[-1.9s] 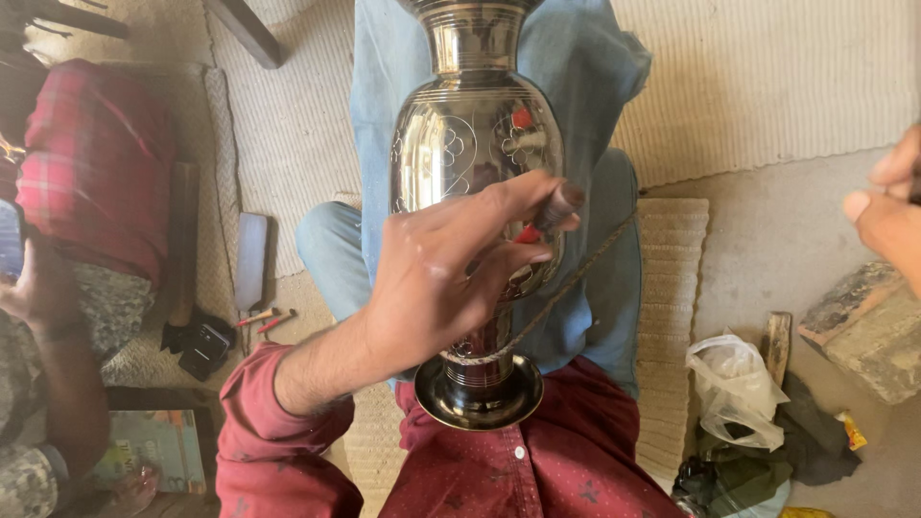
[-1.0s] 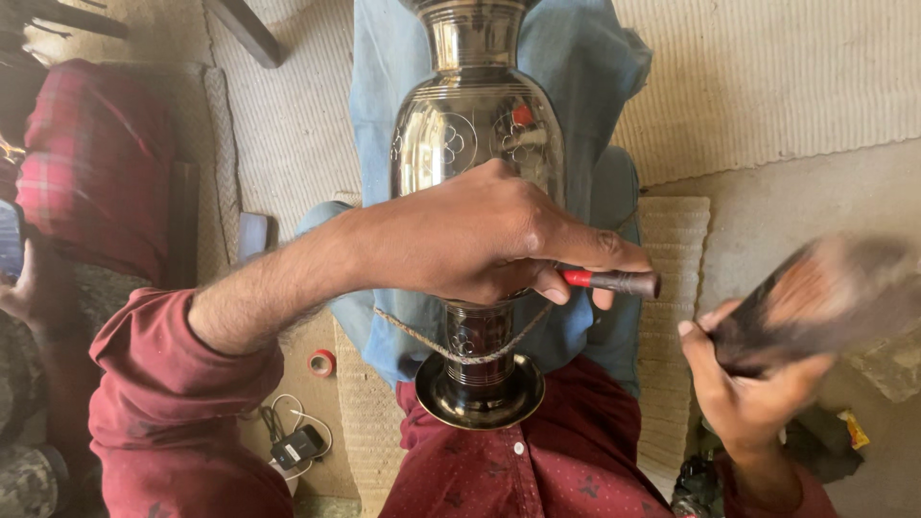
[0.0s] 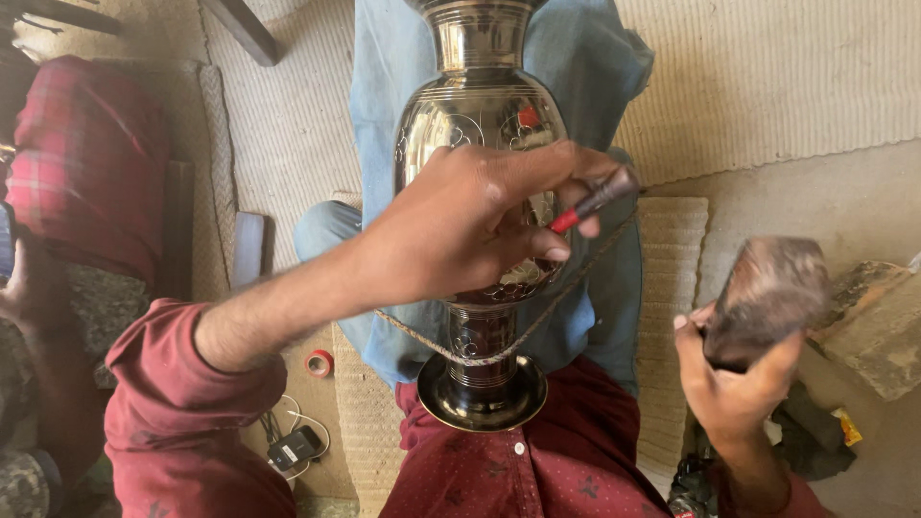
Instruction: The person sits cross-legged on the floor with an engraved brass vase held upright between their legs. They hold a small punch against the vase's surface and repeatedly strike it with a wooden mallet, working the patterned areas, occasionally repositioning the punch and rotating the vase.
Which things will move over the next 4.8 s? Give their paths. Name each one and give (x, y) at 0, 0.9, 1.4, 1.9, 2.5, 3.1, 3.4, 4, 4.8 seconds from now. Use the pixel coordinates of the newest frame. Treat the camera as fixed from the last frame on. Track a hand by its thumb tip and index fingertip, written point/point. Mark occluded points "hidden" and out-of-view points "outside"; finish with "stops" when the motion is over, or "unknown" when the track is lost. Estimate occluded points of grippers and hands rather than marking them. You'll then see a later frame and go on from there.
small metal punch with red band: (584, 207) (566, 210) (526, 200) (496, 229) (542, 210) (598, 227) (608, 253) (616, 296) (574, 193)
dark wooden mallet: (763, 302) (854, 158) (701, 154) (685, 159) (852, 82) (877, 178) (900, 280) (771, 311) (787, 256)
left hand: (557, 256)/(621, 169) (561, 242)/(598, 161) (528, 230)/(521, 154) (516, 230)/(471, 183) (548, 232)/(548, 171) (579, 263)/(625, 188) (580, 282)/(655, 222) (574, 313)/(672, 297) (563, 247)/(601, 156)
right hand: (689, 321)/(784, 298) (768, 270)/(806, 232) (835, 220)/(813, 104) (844, 199)/(750, 90) (856, 215)/(846, 117) (764, 293)/(823, 207) (760, 315)/(809, 302) (705, 337)/(812, 326) (748, 297)/(834, 274)

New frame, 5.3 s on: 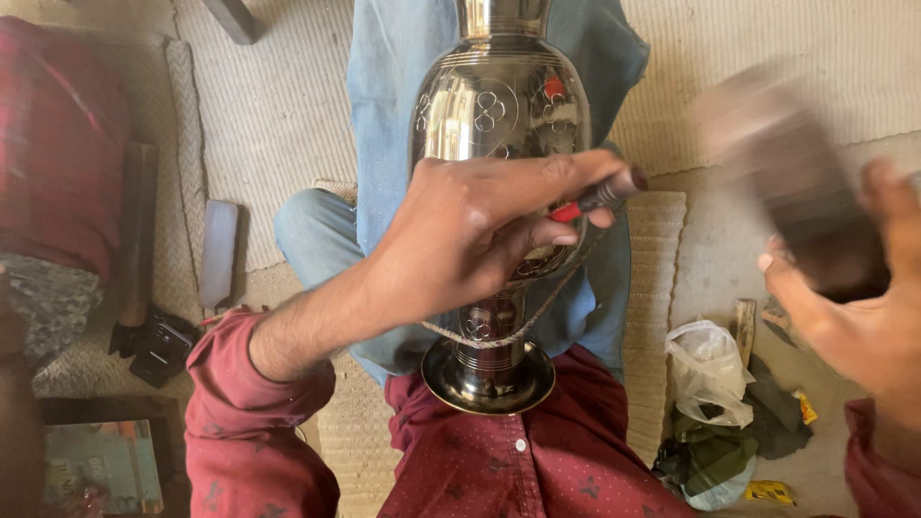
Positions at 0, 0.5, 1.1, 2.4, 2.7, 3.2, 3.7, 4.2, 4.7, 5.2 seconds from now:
small metal punch with red band: (587, 201) (547, 188) (458, 208) (488, 199) (521, 198) (483, 177) (501, 194) (488, 203) (494, 195) (546, 213)
dark wooden mallet: (799, 187) (791, 118) (652, 95) (818, 83) (734, 107) (715, 138) (697, 134) (686, 120) (691, 121) (715, 173)
left hand: (563, 233)/(620, 155) (539, 210)/(549, 145) (499, 230)/(450, 195) (509, 218)/(486, 178) (522, 220)/(519, 175) (506, 211)/(487, 144) (514, 212)/(505, 162) (501, 215)/(497, 185) (504, 203)/(475, 142) (562, 220)/(588, 168)
right hand: (780, 258)/(817, 222) (802, 201)/(790, 163) (794, 204)/(739, 152) (882, 198)/(810, 96) (846, 201)/(822, 95) (841, 197)/(809, 124) (813, 193)/(836, 157) (797, 188)/(819, 147) (818, 192)/(841, 152) (805, 243)/(824, 199)

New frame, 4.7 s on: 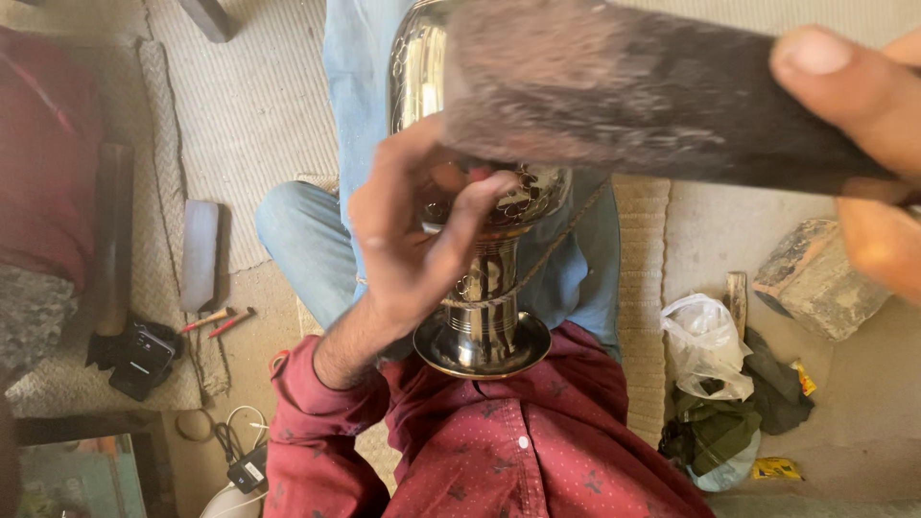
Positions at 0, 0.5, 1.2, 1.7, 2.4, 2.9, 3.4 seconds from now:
small metal punch with red band: (479, 171) (533, 181) (606, 248) (617, 218) (610, 261) (513, 148) (429, 184)
dark wooden mallet: (669, 98) (697, 148) (801, 303) (717, 298) (775, 334) (743, 217) hidden
left hand: (490, 179)/(457, 117) (549, 189)/(572, 128) (562, 261)/(653, 243) (578, 248)/(675, 203) (570, 265)/(664, 266) (525, 184)/(529, 114) (466, 199)/(416, 165)
right hand: (798, 157)/(816, 115) (789, 210)/(804, 164) (691, 279)/(784, 275) (646, 284)/(720, 275) (676, 276)/(720, 280) (681, 251)/(787, 225) unknown

